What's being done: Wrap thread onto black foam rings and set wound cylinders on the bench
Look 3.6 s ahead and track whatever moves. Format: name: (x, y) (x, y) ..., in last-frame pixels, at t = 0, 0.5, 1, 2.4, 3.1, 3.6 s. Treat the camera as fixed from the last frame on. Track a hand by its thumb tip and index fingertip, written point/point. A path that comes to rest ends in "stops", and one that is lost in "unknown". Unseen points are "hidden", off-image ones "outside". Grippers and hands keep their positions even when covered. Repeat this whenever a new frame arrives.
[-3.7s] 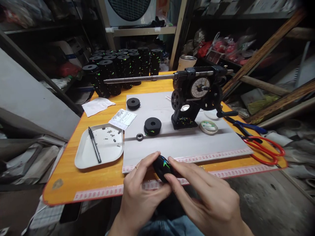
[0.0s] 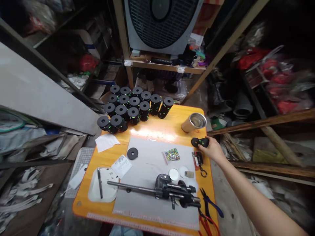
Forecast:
black foam ring with green marks: hidden hidden outside (150, 206) stops
stack of black foam rings: (200, 142) (196, 141) (186, 157) stops
roll of white tape: hidden hidden hidden (161, 220) (143, 212) (130, 207)
right hand: (199, 142)/(202, 138) (193, 141)/(195, 136) (184, 157)/(185, 149) (168, 228)/(167, 222) (120, 201)/(121, 192) unknown

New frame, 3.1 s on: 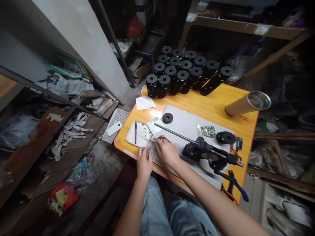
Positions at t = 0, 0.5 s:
roll of white tape: (169, 163) (159, 155)
left hand: (152, 151)/(150, 146) (148, 141)/(148, 137)

